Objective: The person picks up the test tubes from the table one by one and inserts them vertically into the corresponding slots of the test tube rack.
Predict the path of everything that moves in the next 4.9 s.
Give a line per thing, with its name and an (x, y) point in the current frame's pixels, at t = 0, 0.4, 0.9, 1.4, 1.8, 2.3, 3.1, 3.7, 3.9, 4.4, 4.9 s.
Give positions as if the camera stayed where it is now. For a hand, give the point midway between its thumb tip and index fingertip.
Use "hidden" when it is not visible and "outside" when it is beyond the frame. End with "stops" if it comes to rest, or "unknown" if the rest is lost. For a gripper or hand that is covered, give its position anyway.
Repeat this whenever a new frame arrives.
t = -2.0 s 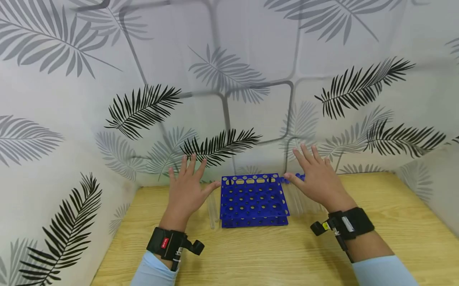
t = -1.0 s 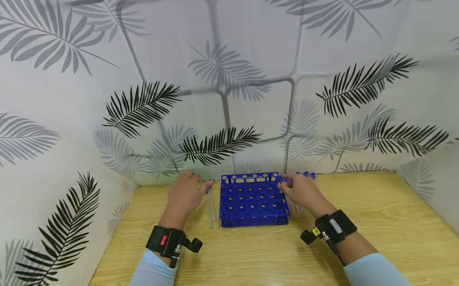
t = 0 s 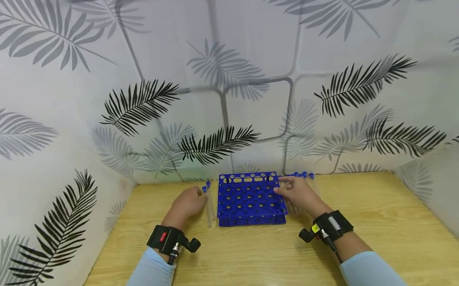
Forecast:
clear test tube with blue cap: (207, 207) (203, 208) (201, 209) (197, 206) (196, 194) (199, 182) (207, 169) (217, 169) (218, 170) stops
left hand: (207, 191) (206, 192) (206, 200) (200, 196) (199, 182) (205, 169) (215, 156) (222, 158) (222, 160) (223, 163) (224, 165)

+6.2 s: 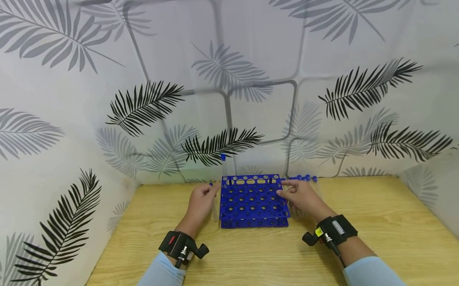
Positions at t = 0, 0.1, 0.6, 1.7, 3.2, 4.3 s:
left hand: (218, 188) (218, 189) (220, 193) (225, 197) stops
right hand: (276, 184) (275, 184) (276, 184) (283, 179) (313, 185) (308, 178)

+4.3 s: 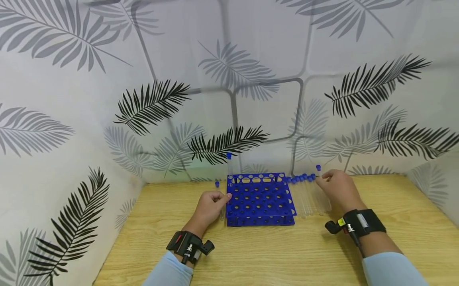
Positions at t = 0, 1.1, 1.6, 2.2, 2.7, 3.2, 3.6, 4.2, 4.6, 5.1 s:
clear test tube with blue cap: (324, 188) (272, 163) (249, 160) (240, 166) stops
right hand: (313, 177) (271, 154) (249, 150) (239, 159) (240, 164) (243, 163) (257, 164) (295, 171) (311, 179) (314, 186)

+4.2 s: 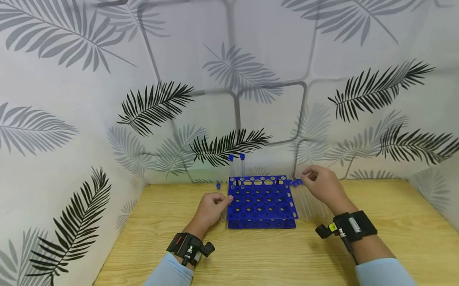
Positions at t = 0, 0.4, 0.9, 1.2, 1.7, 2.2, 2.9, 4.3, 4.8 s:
clear test tube with blue cap: (318, 199) (318, 199) (318, 199) (318, 199) (322, 199) (323, 200) (324, 199) (319, 172) (303, 165)
right hand: (297, 173) (313, 182) (316, 189) (315, 192) (319, 189) (327, 193) (321, 194) (312, 167) (297, 162)

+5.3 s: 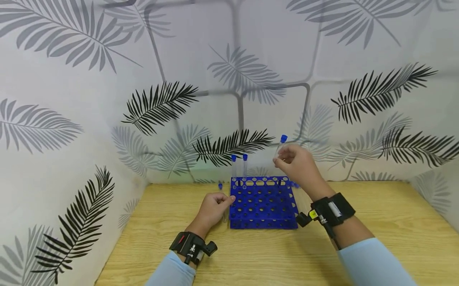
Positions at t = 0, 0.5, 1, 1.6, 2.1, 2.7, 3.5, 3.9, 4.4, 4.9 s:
clear test tube with blue cap: (275, 160) (259, 165) (255, 171) stops
right hand: (274, 158) (258, 161) (254, 170) (254, 170) (260, 170) (294, 169) (313, 184) (313, 186) (315, 189) (314, 190)

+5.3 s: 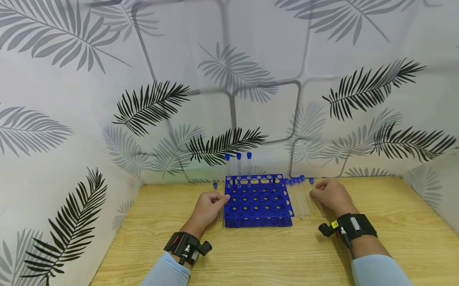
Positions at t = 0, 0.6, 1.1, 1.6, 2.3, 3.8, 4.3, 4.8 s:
clear test tube with blue cap: (316, 199) (317, 197) (317, 192) (312, 181) (285, 170) (260, 170) stops
right hand: (308, 187) (309, 183) (309, 177) (305, 168) (283, 158) (258, 164) (261, 165) (284, 164)

